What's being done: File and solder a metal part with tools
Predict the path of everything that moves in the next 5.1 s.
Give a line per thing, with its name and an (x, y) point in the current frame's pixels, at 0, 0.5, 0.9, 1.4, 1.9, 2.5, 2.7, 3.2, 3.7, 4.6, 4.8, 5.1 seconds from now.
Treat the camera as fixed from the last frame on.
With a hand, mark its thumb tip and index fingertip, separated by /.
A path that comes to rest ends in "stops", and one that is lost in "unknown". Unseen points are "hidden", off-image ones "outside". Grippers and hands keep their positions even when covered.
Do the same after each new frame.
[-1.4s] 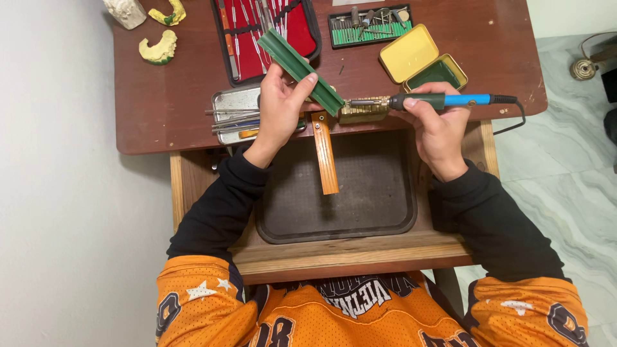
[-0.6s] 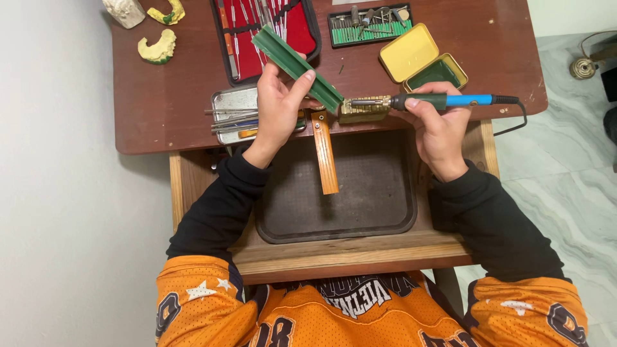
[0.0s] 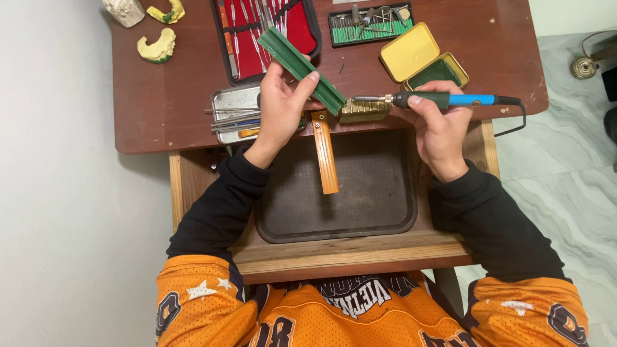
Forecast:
left hand: (315, 76)/(308, 64) (316, 75)/(309, 60) (314, 73)/(308, 45) (316, 73)/(306, 41) (316, 73)/(305, 42) (313, 70)/(302, 39) (310, 69)/(299, 38) (308, 69)/(298, 40) (308, 68)/(298, 38) (314, 72)/(305, 47) stops

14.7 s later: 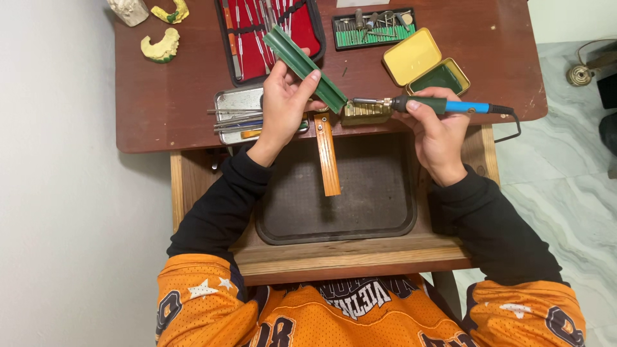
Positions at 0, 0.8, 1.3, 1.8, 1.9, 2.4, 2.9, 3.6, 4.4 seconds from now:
left hand: (317, 75)/(309, 52) (316, 75)/(309, 52) (313, 74)/(306, 52) (313, 73)/(304, 51) (312, 72)/(304, 52) (311, 71)/(303, 51) (312, 72)/(303, 49) (315, 73)/(306, 61) (317, 76)/(309, 66)

